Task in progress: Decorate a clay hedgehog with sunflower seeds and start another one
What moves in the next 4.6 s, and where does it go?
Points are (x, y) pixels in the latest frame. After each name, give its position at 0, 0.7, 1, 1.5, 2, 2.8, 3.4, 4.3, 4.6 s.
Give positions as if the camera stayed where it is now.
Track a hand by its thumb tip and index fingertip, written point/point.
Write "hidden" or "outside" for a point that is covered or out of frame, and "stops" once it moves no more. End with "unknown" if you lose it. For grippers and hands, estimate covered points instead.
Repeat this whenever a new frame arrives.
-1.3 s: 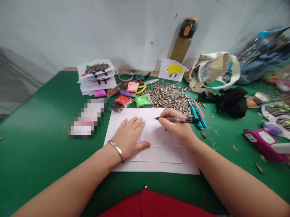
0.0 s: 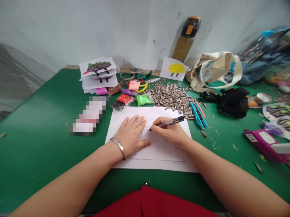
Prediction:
black pen: (168, 124) (167, 124) (166, 125) (167, 123) (171, 121) (176, 116) (179, 115) (186, 112) (185, 112)
right hand: (152, 127)/(153, 129) (151, 129)/(152, 131) (151, 129)/(151, 130) (153, 126)/(153, 129) (157, 124)/(157, 127) (163, 119)/(163, 122) (166, 119)/(166, 121) (176, 122)/(177, 123) (176, 124)/(178, 125)

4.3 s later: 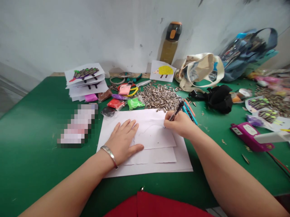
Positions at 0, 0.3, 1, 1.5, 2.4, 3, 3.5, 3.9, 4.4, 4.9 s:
black pen: (175, 113) (175, 113) (166, 133) (161, 139) (160, 140) (163, 136) (165, 136) (172, 132) (180, 125) (184, 119)
right hand: (167, 123)/(168, 125) (168, 125)/(169, 126) (152, 134)/(147, 130) (149, 137)/(147, 139) (150, 138)/(147, 140) (153, 134)/(151, 137) (155, 135)/(153, 139) (162, 134)/(162, 139) (170, 129)/(171, 133) (175, 123)/(177, 126)

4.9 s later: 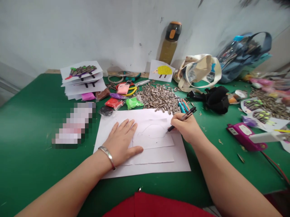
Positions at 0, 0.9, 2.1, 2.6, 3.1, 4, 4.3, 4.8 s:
black pen: (183, 119) (195, 112) (179, 118) (177, 117) (176, 118) (178, 121) (178, 121) (181, 123)
right hand: (173, 123)/(175, 126) (193, 101)/(182, 105) (171, 111)/(166, 108) (169, 112)/(164, 110) (167, 112)/(162, 112) (167, 113)/(162, 117) (165, 114)/(163, 116) (165, 121)/(165, 121)

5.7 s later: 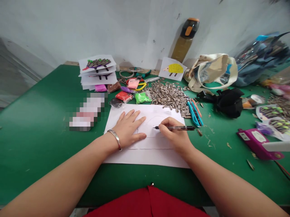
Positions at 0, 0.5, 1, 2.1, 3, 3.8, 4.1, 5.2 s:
black pen: (175, 128) (174, 129) (176, 127) (188, 127) (185, 126) (186, 126) (188, 124) (189, 126)
right hand: (160, 126)/(162, 129) (161, 129)/(162, 133) (163, 127)/(164, 131) (174, 125)/(174, 130) (173, 125)/(172, 129) (174, 127)/(175, 132) (175, 124)/(175, 128) (174, 121)/(172, 116)

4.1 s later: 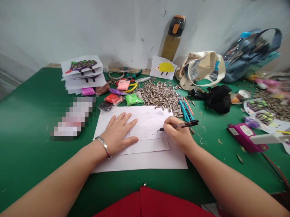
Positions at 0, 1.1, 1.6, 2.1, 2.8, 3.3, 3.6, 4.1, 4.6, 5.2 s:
black pen: (179, 125) (180, 127) (167, 137) (171, 144) (155, 133) (154, 134) (152, 135) (155, 132) (153, 134) (183, 114)
right hand: (166, 126)/(166, 130) (166, 122)/(163, 117) (157, 130)/(151, 120) (156, 134)/(149, 124) (148, 129)/(146, 131) (146, 130)/(145, 132) (145, 132)/(143, 133) (147, 129)/(145, 130) (144, 131)/(143, 132) (180, 113)/(172, 100)

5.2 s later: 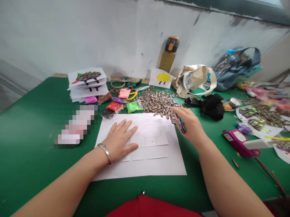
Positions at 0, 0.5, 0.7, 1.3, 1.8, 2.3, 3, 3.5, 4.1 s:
black pen: (179, 122) (172, 126) (172, 120) (177, 117) stops
left hand: (135, 144)/(136, 128) (136, 146)/(137, 129) (135, 145)/(136, 129) (133, 143)/(136, 128) (134, 145)/(136, 128) (136, 139)/(137, 128) (131, 133)/(133, 124) (126, 126)/(129, 122) (121, 125)/(127, 121)
right hand: (177, 120)/(170, 108) (176, 121)/(164, 116) (177, 120)/(165, 116) (167, 121)/(163, 123) (159, 128)/(152, 125) stops

